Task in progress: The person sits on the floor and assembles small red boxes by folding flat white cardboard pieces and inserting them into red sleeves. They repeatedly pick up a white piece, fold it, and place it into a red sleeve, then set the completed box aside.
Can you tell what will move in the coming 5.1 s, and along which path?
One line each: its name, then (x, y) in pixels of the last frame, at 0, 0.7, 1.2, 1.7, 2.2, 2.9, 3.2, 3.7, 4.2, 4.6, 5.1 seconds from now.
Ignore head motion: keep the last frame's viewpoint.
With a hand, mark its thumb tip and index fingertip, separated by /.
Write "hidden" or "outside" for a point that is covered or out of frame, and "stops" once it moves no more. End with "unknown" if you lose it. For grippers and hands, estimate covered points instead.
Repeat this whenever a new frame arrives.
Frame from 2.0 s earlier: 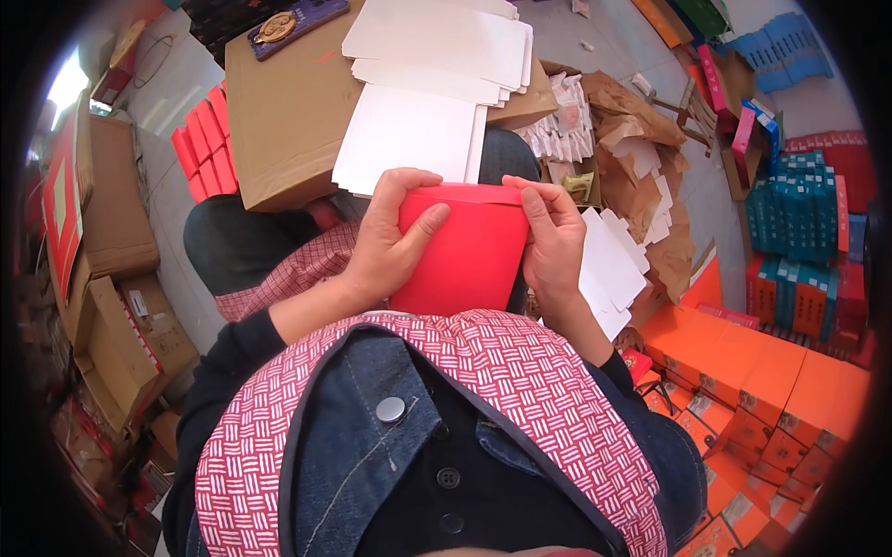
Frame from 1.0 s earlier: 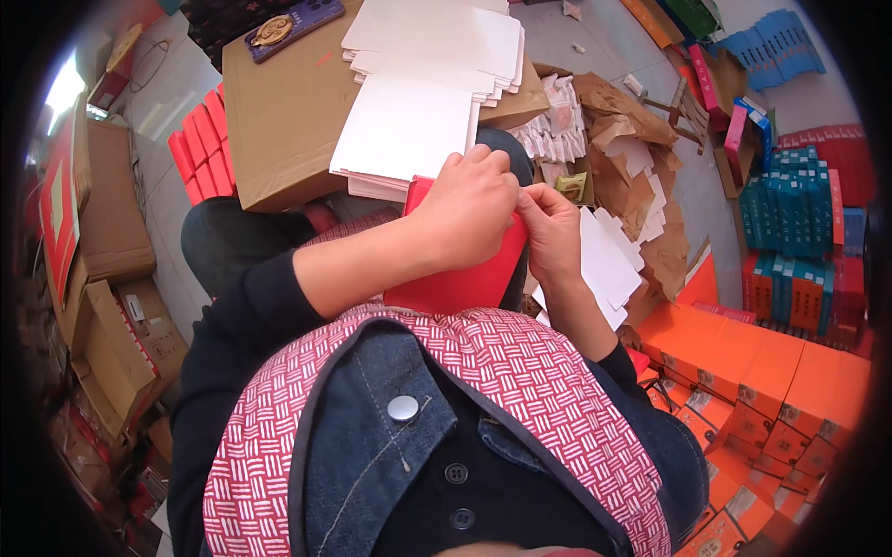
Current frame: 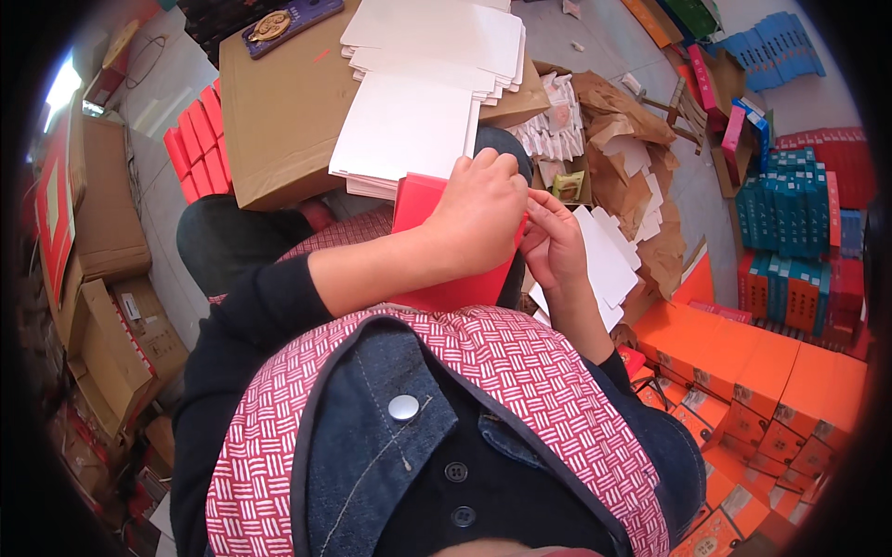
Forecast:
red folded box: (449, 272) (449, 240) (442, 249) (443, 252) (406, 203) (158, 228) (215, 239) (206, 231) (206, 225) (205, 221) (211, 210)
left hand: (510, 211)/(508, 206) (387, 157)/(409, 146) (389, 178)/(429, 187) (393, 195)/(432, 189) (335, 117)/(361, 139) (164, 253)/(158, 255) (225, 247)/(215, 259) (218, 239)/(209, 251) (217, 231)/(208, 245) (217, 226)/(207, 238) (229, 211)/(218, 228)
right hand: (536, 204)/(521, 189) (535, 207)/(524, 198) (527, 220)/(512, 207) (514, 228)/(497, 212) (454, 176)/(442, 145) (363, 112)/(361, 77) (366, 127)/(368, 93) (351, 144)/(353, 119) (350, 168)/(345, 157) (358, 196)/(349, 180) (360, 206)/(351, 191)

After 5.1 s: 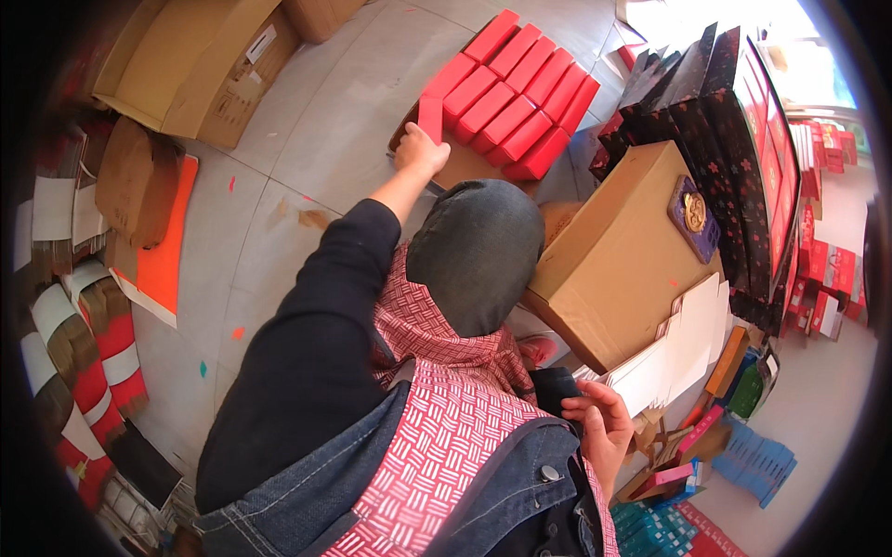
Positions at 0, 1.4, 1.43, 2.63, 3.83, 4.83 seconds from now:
red folded box: (431, 118) (438, 153) (439, 151) (512, 181) hidden hidden
red and white cardboard box blank: (672, 348) (672, 348) (672, 348) (672, 348) (609, 455) (541, 464)
left hand: (441, 145)/(413, 135) (459, 190)/(435, 182) (460, 186)/(436, 177) (490, 208)/(486, 159) (612, 505)/(617, 500) (556, 472)/(583, 460)
right hand: (586, 409)/(588, 386) (564, 408)/(563, 389) (563, 408)/(562, 390) outside/(597, 555) (645, 452)/(644, 438) (591, 474)/(598, 451)

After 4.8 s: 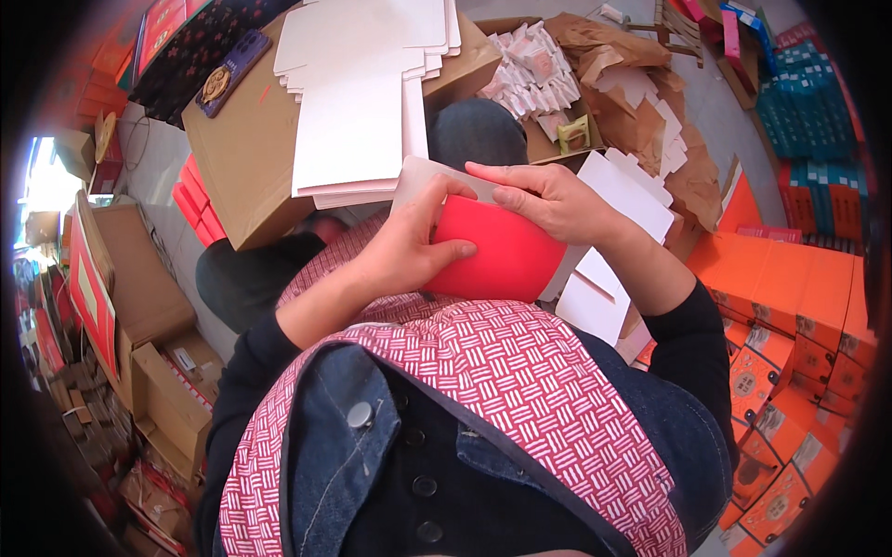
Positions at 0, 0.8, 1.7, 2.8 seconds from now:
left hand: (470, 247)/(470, 199) (481, 214)/(487, 210) (472, 210)/(479, 205) (467, 207)/(479, 212)
right hand: (498, 191)/(472, 170) (517, 209)/(485, 183) (527, 220)/(496, 184) (513, 215)/(490, 187)

